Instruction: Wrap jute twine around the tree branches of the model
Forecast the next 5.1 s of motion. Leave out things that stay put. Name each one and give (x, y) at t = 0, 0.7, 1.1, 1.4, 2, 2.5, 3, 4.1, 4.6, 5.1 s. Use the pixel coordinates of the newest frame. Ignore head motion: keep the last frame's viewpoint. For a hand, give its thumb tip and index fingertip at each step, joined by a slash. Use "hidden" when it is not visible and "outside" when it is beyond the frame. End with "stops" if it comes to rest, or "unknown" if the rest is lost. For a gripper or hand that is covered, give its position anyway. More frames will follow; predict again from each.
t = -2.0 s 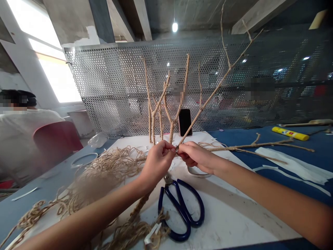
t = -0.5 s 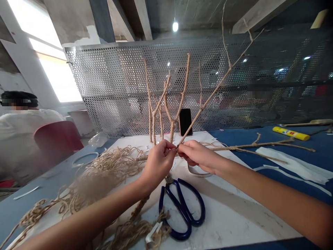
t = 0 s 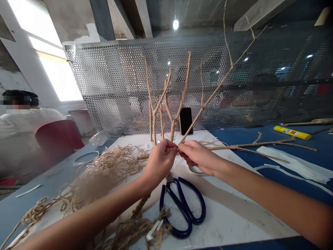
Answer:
left hand: (176, 149)/(178, 151) (176, 148)/(178, 151) (177, 148)/(177, 150) (176, 147)/(176, 150) (180, 144)/(178, 149) (174, 144)/(174, 149) (173, 143)/(173, 147) (176, 147)/(176, 150) stops

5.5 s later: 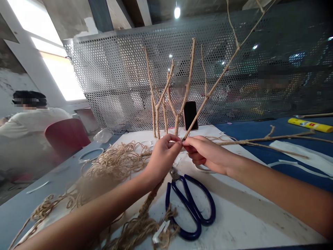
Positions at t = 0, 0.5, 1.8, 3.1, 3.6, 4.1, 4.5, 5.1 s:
left hand: (182, 143)/(181, 144) (182, 144)/(183, 145) (183, 143)/(183, 145) (185, 144)/(184, 147) (186, 144)/(185, 147) (180, 143)/(183, 144) (183, 142)/(183, 152) (180, 146)/(181, 151)
right hand: (183, 144)/(193, 146) (185, 146)/(194, 147) (188, 145)/(193, 150) (186, 149)/(190, 154) (188, 150)/(190, 154) (184, 144)/(184, 149) (206, 124)/(203, 128) (189, 137)/(185, 140)

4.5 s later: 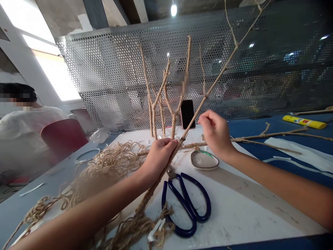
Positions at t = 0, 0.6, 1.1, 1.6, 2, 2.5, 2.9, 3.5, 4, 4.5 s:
left hand: (178, 141)/(179, 151) (175, 145)/(177, 150) (175, 145)/(178, 149) (175, 147)/(178, 150) stops
right hand: (201, 122)/(198, 126) (183, 135)/(180, 139) (181, 136)/(181, 139) (180, 136)/(180, 141) (181, 136)/(180, 142) (184, 140)/(182, 145) (190, 148)/(185, 149) (183, 142)/(181, 140) (185, 145)/(180, 143) (187, 142)/(179, 142)

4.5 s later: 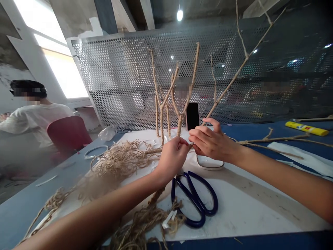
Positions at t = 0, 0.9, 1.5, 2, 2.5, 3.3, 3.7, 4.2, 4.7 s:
long forked tree branch partly wrapped in twine: (216, 103) (216, 102) (217, 102) (217, 102) (218, 101) (222, 101) (222, 101) (222, 102) (219, 103)
left hand: (185, 146)/(189, 150) (185, 145)/(189, 149) (186, 145)/(189, 149) (186, 143)/(187, 148) (189, 138)/(187, 146) (197, 143)/(195, 149) (198, 149)/(196, 151) (189, 144)/(191, 147) (188, 143)/(191, 142)
right hand: (198, 142)/(190, 142) (196, 143)/(191, 142) (191, 141)/(192, 144) (203, 151)/(207, 160) (196, 156)/(198, 162) (198, 143)/(201, 153) (198, 146)/(200, 151) (196, 148)/(196, 152) (189, 148)/(187, 147)

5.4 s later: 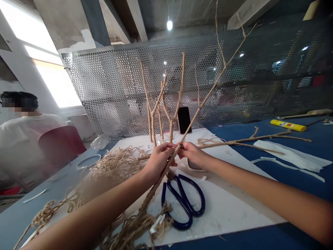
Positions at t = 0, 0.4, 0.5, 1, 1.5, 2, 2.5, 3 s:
right hand: (172, 149)/(175, 153) (181, 153)/(181, 155) (184, 151)/(184, 156) (180, 146)/(181, 150) (178, 148)/(180, 155) (182, 151)/(182, 155) (177, 141)/(186, 152) (180, 148)/(183, 154)

